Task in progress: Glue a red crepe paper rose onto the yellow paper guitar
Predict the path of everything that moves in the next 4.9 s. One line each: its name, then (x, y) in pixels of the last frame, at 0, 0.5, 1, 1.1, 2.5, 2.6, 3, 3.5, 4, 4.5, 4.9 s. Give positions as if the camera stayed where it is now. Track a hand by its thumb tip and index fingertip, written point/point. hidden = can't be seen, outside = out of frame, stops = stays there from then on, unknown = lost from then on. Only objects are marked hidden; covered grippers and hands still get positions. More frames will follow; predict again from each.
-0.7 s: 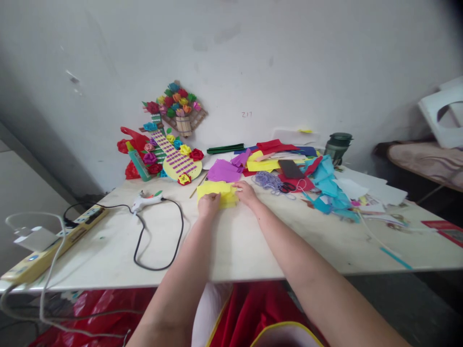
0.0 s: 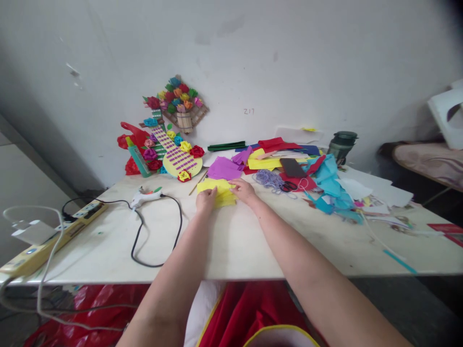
yellow crepe paper squares: (218, 191) (216, 191) (215, 187) (214, 185) (211, 182) (211, 183) (213, 186) (215, 190) (204, 193) stops
stack of purple crepe paper: (224, 169) (224, 169) (222, 169) (222, 169) (226, 153) (226, 157) (228, 173) (229, 184) stops
left hand: (216, 188)/(215, 199) (215, 188)/(218, 194) (218, 194)/(219, 191) (218, 194)/(219, 192) (223, 196)/(222, 192) (223, 196)/(222, 192) (216, 195)/(218, 193) (211, 194)/(212, 184) (234, 203)/(235, 196) stops
right hand: (231, 189)/(227, 184) (238, 190)/(230, 186) (233, 177)/(235, 169) (229, 176)/(234, 165) (231, 153)/(233, 152) unknown

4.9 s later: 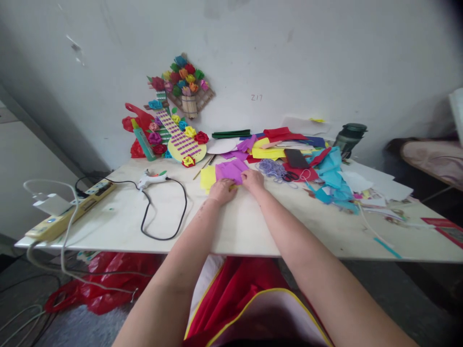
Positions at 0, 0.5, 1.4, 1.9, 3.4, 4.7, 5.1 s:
purple crepe paper sheet: hidden hidden (239, 166) (239, 171) (233, 177) (234, 181) (236, 184)
left hand: (236, 189)/(236, 183) (236, 189)/(236, 182) (237, 189)/(236, 182) (224, 171)/(222, 172) (226, 175)/(224, 174) (226, 175)/(224, 174) (230, 179)/(227, 179)
right hand: (243, 175)/(240, 175) (239, 180)/(238, 177) (252, 165)/(252, 165) (255, 166)/(257, 164) (241, 172)/(244, 173) (245, 171)/(246, 167) (246, 171)/(247, 171)

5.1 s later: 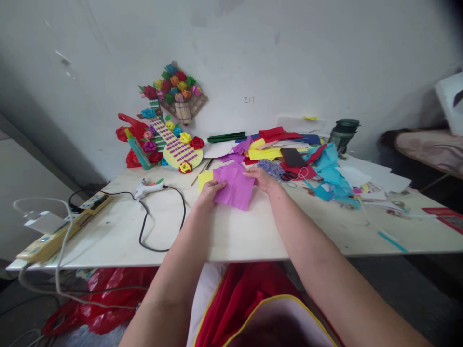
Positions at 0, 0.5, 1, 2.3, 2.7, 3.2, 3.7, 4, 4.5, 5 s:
purple crepe paper sheet: (234, 188) (235, 193) (236, 196) (236, 197) (236, 197) (237, 197) (237, 197) (237, 194) stops
right hand: (244, 174)/(244, 173) (242, 177)/(242, 177) (237, 181)/(240, 179) (241, 180)/(237, 178) (239, 175)/(238, 179) (235, 179)/(238, 181) (236, 179)/(238, 178) (240, 174)/(238, 175) (237, 182)/(236, 176) (240, 181)/(236, 178)

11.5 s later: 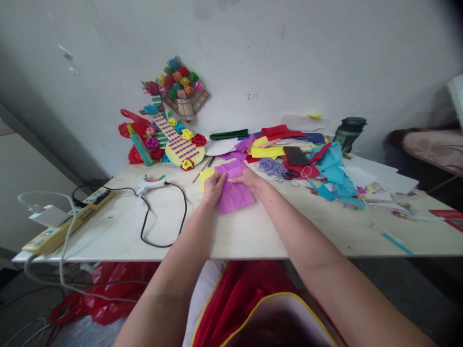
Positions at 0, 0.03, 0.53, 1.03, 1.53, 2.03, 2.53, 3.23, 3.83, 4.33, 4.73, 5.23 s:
right hand: (228, 180)/(232, 176) (228, 181)/(231, 176) (227, 181)/(231, 179) (229, 180)/(234, 179) (229, 177)/(240, 178) (228, 177)/(230, 176) (229, 180)/(226, 176) (229, 177)/(226, 173) (231, 180)/(226, 179) (232, 180)/(226, 181) (233, 172)/(231, 176) (229, 177)/(237, 181)

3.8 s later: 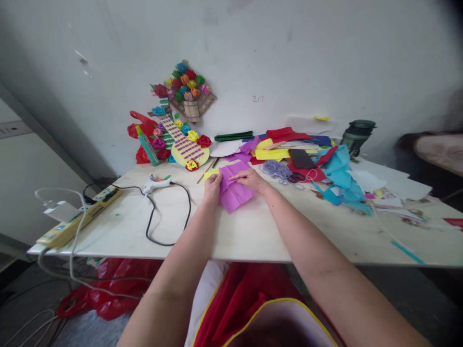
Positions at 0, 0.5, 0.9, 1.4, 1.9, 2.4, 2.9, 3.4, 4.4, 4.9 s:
left hand: (222, 173)/(222, 179) (227, 174)/(223, 181) (228, 175)/(225, 179) (231, 176)/(227, 182) (233, 179)/(229, 182) (233, 180)/(228, 183) (232, 179)/(227, 183) (232, 178)/(227, 183) (225, 173)/(223, 180) (223, 173)/(222, 180)
right hand: (236, 181)/(230, 180) (236, 182)/(230, 182) (237, 174)/(236, 177) (233, 179)/(241, 182) stops

